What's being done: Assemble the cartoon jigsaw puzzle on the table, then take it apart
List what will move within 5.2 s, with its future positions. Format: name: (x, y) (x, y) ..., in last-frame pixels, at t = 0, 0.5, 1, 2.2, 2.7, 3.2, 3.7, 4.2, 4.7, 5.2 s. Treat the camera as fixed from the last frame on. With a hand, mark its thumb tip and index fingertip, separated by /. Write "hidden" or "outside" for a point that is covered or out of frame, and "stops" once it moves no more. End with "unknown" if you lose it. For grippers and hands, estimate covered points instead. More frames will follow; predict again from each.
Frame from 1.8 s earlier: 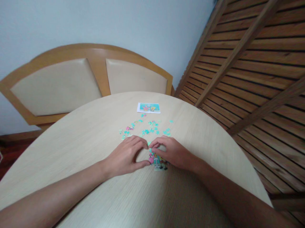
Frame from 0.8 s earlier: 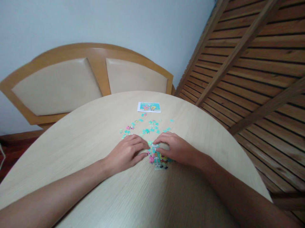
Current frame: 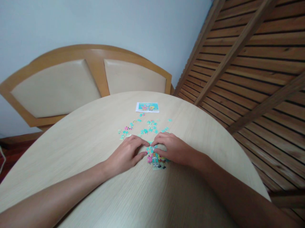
teal and white puzzle piece: (151, 145) (150, 145) (148, 148) (146, 150) (150, 151) (149, 150) (147, 145) stops
left hand: (147, 152)/(150, 147) (147, 153)/(150, 149) (145, 152)/(149, 147) (147, 153)/(149, 146) (149, 154)/(149, 150) (149, 156)/(148, 157) (131, 132)/(133, 129) (125, 129)/(126, 127) (131, 129)/(130, 124) (132, 129)/(132, 128)
right hand: (154, 150)/(151, 148) (153, 151)/(151, 149) (150, 152)/(148, 150) (152, 154)/(149, 149) (153, 156)/(151, 151) (152, 156)/(150, 153) stops

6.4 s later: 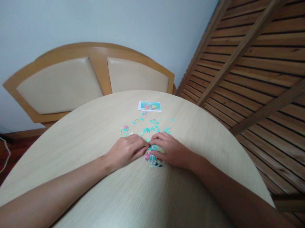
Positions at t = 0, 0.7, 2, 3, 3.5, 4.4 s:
left hand: (147, 148)/(147, 149) (148, 150)/(148, 151) (146, 151)/(147, 151) (139, 138)/(141, 137) (125, 128)/(125, 124) (127, 127)/(130, 125)
right hand: (151, 153)/(149, 147) (150, 153)/(148, 146) (151, 154)/(148, 146) (151, 153)/(147, 149) (152, 156)/(146, 154) (154, 156)/(152, 155)

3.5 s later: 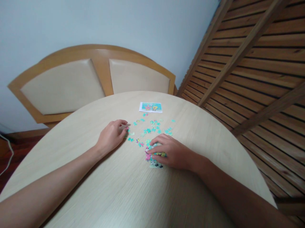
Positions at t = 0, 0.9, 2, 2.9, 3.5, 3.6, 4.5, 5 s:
pink and green puzzle piece: (127, 126) (131, 127) (148, 148) (149, 153) (148, 157) stops
left hand: (126, 129)/(127, 125) (128, 128)/(131, 126) (150, 150)/(148, 148) (150, 155)/(153, 152) (148, 162)/(149, 157) (148, 162)/(149, 157) (147, 161)/(149, 158) (136, 140)/(138, 136)
right hand: (153, 157)/(147, 155) (155, 157)/(153, 156) (150, 150)/(151, 151) (152, 149)/(153, 145) (156, 164)/(153, 153) (156, 164)/(153, 154) (155, 165)/(150, 161) (155, 164)/(150, 161)

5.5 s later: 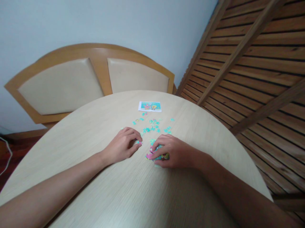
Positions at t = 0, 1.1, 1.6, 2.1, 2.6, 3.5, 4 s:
teal puzzle piece with pink tip: (139, 142) (145, 147) (145, 148) (144, 146) (141, 147) stops
left hand: (141, 144)/(142, 143) (148, 150)/(147, 147) (148, 150)/(147, 149) (146, 148)/(147, 146) (142, 147)/(144, 148) (137, 138)/(139, 138) (137, 138)/(140, 136)
right hand: (156, 162)/(151, 160) (155, 166)/(148, 163) (154, 167)/(147, 163) (155, 167)/(147, 163) (157, 165)/(150, 160) (154, 152)/(152, 151) (158, 144)/(154, 140)

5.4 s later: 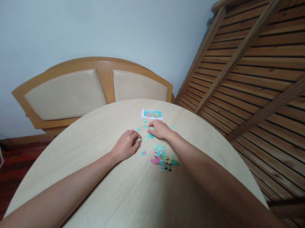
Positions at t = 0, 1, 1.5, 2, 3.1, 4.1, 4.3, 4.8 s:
pink and teal puzzle piece: (149, 122) (148, 126) (149, 142) (154, 150) (153, 152) hidden hidden hidden
left hand: (141, 141)/(142, 140) (140, 141)/(142, 140) (147, 144)/(148, 143) (150, 152)/(155, 150) (152, 155)/(155, 155) (154, 159)/(152, 159) (154, 160)/(153, 159) (154, 160)/(155, 157)
right hand: (148, 131)/(148, 127) (148, 132)/(148, 128) (150, 143)/(150, 142) (157, 155)/(155, 149) (156, 163)/(152, 153) (158, 149)/(155, 141) (159, 145)/(156, 137) (159, 137)/(157, 130)

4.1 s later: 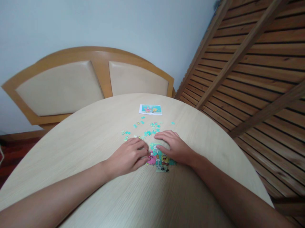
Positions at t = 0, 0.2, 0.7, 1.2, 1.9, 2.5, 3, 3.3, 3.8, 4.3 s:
teal patterned puzzle piece: (155, 125) (155, 125) (155, 125) (154, 129) (155, 129) (152, 131) (148, 144) (148, 144) (149, 147) (149, 149)
left hand: (151, 159)/(149, 158) (151, 160)/(150, 158) (151, 159)/(152, 155) (149, 156)/(151, 153) (147, 153)/(150, 150) (149, 151)/(150, 148) (147, 148)/(146, 149) (145, 145)/(146, 145) (146, 147)/(148, 148) (147, 150)/(149, 152)
right hand: (156, 147)/(153, 139) (157, 143)/(154, 133) (158, 134)/(156, 126) (155, 138)/(152, 131) (155, 138)/(153, 129) (151, 141)/(149, 130) (147, 147)/(146, 136) (148, 146)/(147, 145) (152, 160)/(152, 150) (149, 164)/(151, 153)

